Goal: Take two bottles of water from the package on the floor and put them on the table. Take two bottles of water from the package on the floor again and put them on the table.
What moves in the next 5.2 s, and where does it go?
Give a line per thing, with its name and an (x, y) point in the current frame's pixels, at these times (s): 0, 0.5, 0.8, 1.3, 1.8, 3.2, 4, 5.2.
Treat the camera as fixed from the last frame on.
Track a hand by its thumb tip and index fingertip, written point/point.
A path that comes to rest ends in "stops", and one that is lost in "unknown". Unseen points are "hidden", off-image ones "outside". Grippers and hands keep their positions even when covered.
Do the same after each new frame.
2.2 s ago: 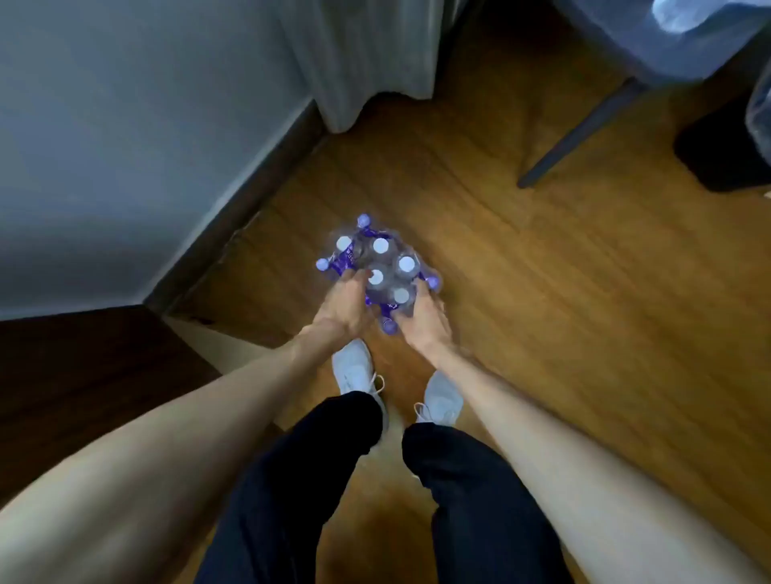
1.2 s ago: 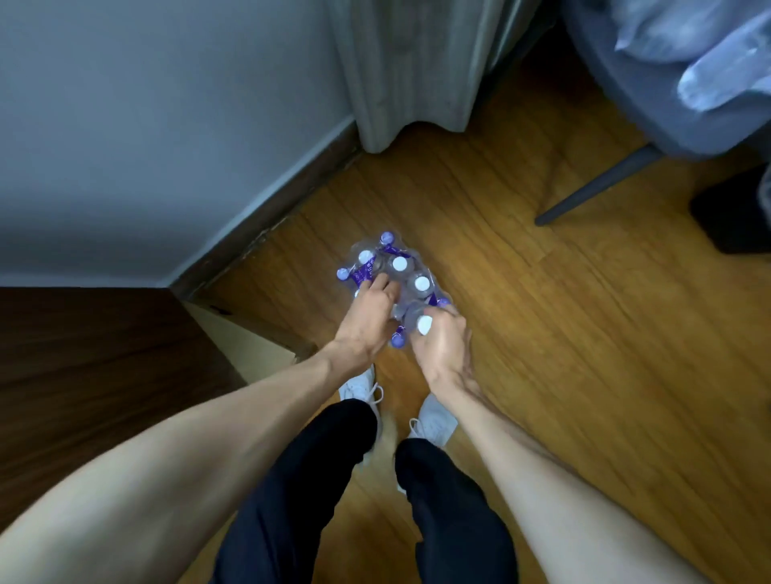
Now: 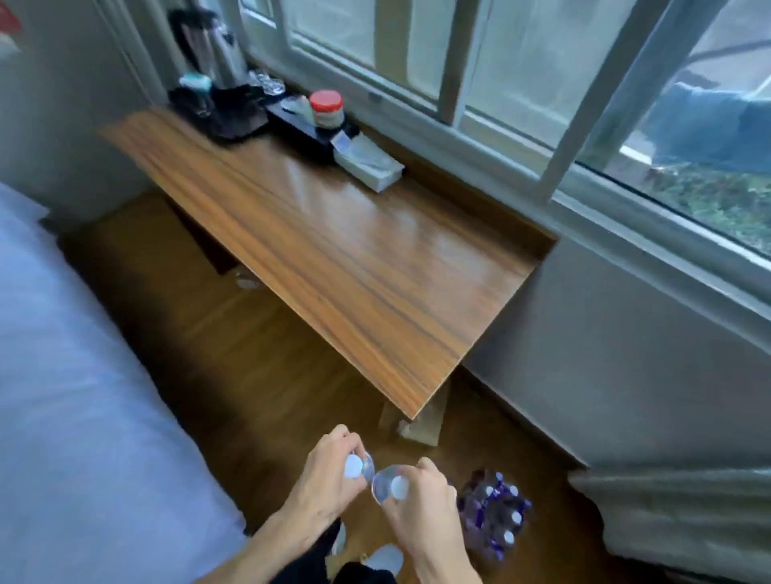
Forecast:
clear water bottle with blue label: (359, 467) (186, 309) (131, 214) (98, 106) (108, 60) (121, 44) (121, 46) hidden
clear water bottle with blue label: (389, 486) (219, 312) (164, 216) (131, 118) (122, 72) (140, 58) (141, 63) hidden
left hand: (365, 476)/(361, 469) (197, 305)/(188, 296) (142, 205)/(134, 196) (106, 99)/(102, 90) (117, 59)/(120, 53) (146, 47)/(161, 35) (222, 140)/(259, 122) (489, 478)/(523, 477)
right hand: (387, 483)/(388, 478) (220, 306)/(229, 290) (168, 208)/(176, 197) (138, 113)/(146, 112) (141, 74)/(150, 75) (147, 58)/(180, 57) (233, 152)/(280, 157) (473, 537)/(502, 580)

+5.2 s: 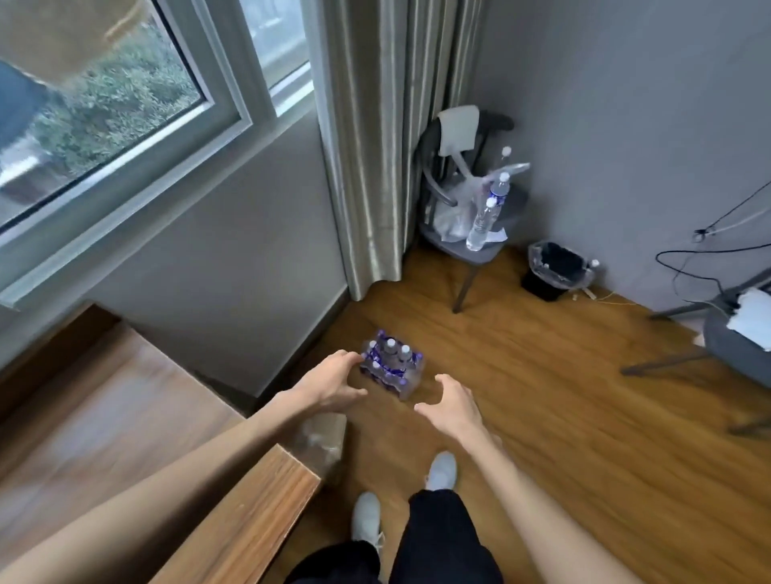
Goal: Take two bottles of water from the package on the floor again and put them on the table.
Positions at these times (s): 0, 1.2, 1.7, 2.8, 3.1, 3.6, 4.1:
clear water bottle with blue label: hidden (392, 343) (390, 345) (397, 306) (413, 303) (411, 354) outside
clear water bottle with blue label: hidden (405, 349) (403, 348) (418, 299) (434, 283) (433, 324) (358, 529)
left hand: (366, 393)/(361, 359) (397, 345)/(389, 344) (389, 345)/(390, 343) (399, 308)/(392, 300) (415, 303)/(404, 300) (414, 349)/(398, 353) (339, 580)/outside
right hand: (414, 406)/(437, 377) (400, 358)/(403, 356) (402, 347)/(407, 347) (420, 301)/(418, 291) (433, 287)/(428, 276) (427, 324)/(410, 311) (342, 534)/(324, 527)

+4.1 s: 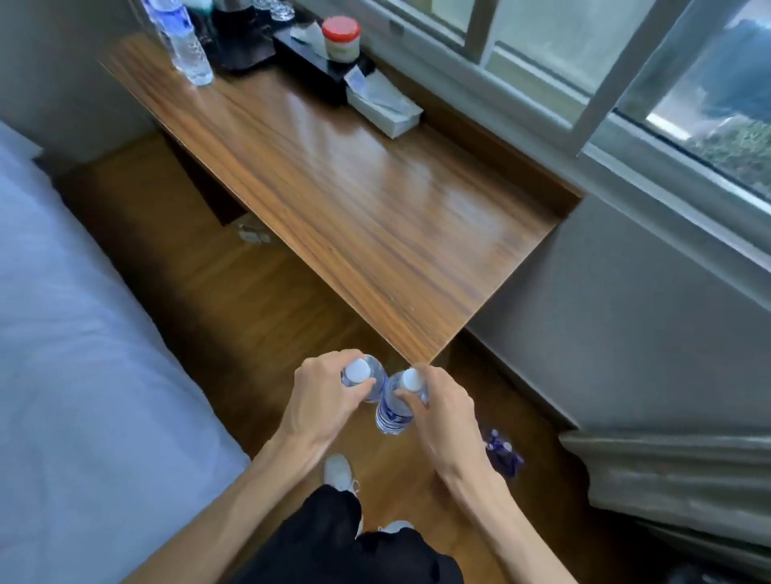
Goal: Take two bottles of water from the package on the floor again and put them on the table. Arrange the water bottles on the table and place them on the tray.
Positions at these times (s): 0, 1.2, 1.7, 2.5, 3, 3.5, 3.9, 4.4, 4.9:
clear water bottle with blue label: (365, 378) (93, 64) (68, 1) outside outside outside (131, 9) (126, 14) outside
clear water bottle with blue label: (399, 401) (137, 75) (101, 17) outside outside outside (148, 25) (147, 28) outside
left hand: (371, 380)/(366, 369) (97, 55)/(87, 54) outside outside outside outside (127, 28)/(144, 10) (129, 32)/(137, 15) outside
right hand: (399, 387)/(405, 373) (130, 60)/(137, 52) (104, 5)/(109, 1) outside outside outside (129, 33)/(167, 32) (133, 35)/(166, 33) (157, 9)/(187, 6)

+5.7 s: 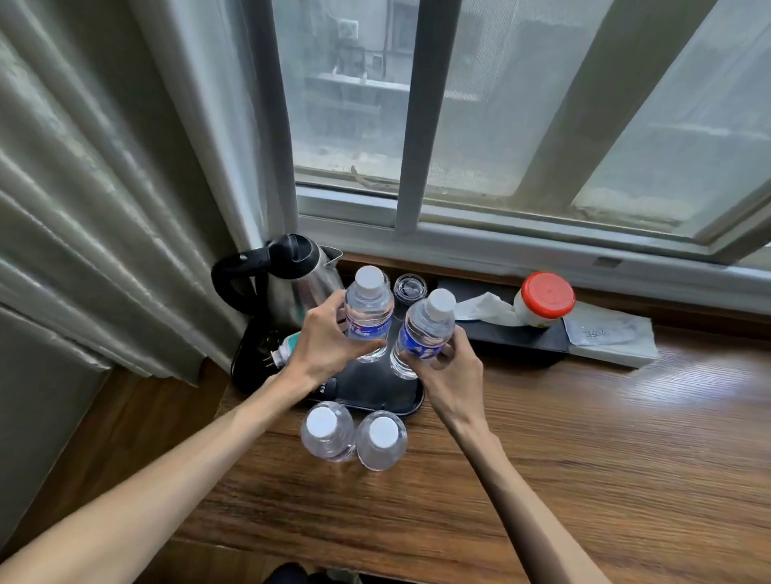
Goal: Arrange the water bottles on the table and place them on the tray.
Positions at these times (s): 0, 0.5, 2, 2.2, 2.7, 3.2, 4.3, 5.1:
clear water bottle with blue label: (329, 434) (329, 434) (329, 434) (329, 434) (329, 438) (339, 389) (354, 335) (354, 339)
clear water bottle with blue label: (381, 441) (381, 441) (381, 441) (381, 441) (379, 443) (392, 394) (396, 340) (396, 344)
clear water bottle with blue label: (369, 314) (366, 310) (366, 296) stops
clear water bottle with blue label: (423, 334) (405, 316) (405, 303) stops
left hand: (388, 344)/(367, 300) (391, 333)/(363, 298) (295, 371)/(309, 337) (288, 444)/(307, 378) (355, 469)/(337, 404) (364, 417)/(345, 362) (380, 353)/(346, 323) (381, 360)/(352, 322)
right hand: (401, 352)/(431, 320) (384, 334)/(413, 309) (438, 409)/(431, 365) (428, 470)/(421, 398) (353, 472)/(382, 418) (366, 418)/(397, 371) (367, 353)/(412, 326) (366, 356)/(410, 326)

